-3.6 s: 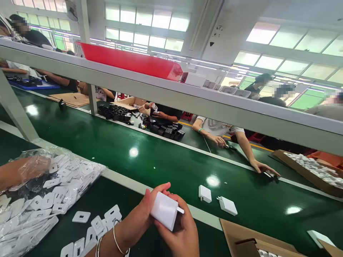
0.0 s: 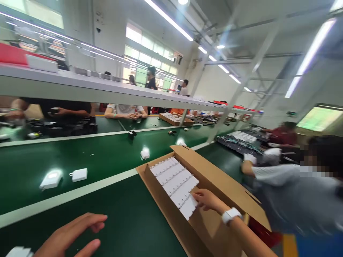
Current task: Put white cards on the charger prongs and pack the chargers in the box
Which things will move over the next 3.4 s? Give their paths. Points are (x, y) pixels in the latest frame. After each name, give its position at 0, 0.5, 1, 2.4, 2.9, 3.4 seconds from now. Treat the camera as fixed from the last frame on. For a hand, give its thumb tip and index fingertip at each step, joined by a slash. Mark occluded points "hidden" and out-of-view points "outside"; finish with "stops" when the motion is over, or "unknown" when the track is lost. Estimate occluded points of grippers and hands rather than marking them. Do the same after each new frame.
white charger: (79, 175) (79, 175) (69, 169) hidden (103, 174) (105, 172)
small white slotted card: hidden (10, 240) (27, 224) hidden (68, 166) (68, 166)
right hand: (191, 194)/(195, 200) (107, 168)/(108, 167) (56, 171)/(57, 164) unknown

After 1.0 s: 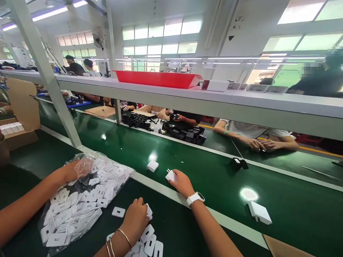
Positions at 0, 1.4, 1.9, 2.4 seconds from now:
white charger: (171, 176) hidden (207, 219) (208, 216)
small white slotted card: (148, 211) hidden (203, 205) (199, 202)

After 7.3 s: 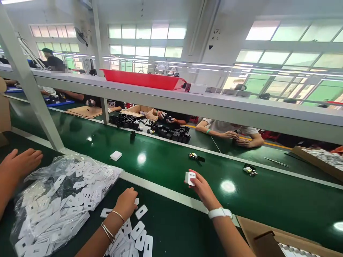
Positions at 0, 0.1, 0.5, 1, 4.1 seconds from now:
white charger: (190, 178) (194, 178) (192, 201) (196, 201) hidden
small white slotted card: (136, 201) (136, 199) (170, 191) (177, 196) hidden
left hand: (139, 201)/(139, 197) (141, 201)/(140, 199) (174, 192)/(169, 183) (185, 198)/(179, 192) (124, 188)/(122, 189)
right hand: (189, 175)/(188, 171) (192, 175)/(189, 170) (189, 196)/(180, 187) (190, 196)/(182, 189) (161, 228)/(154, 223)

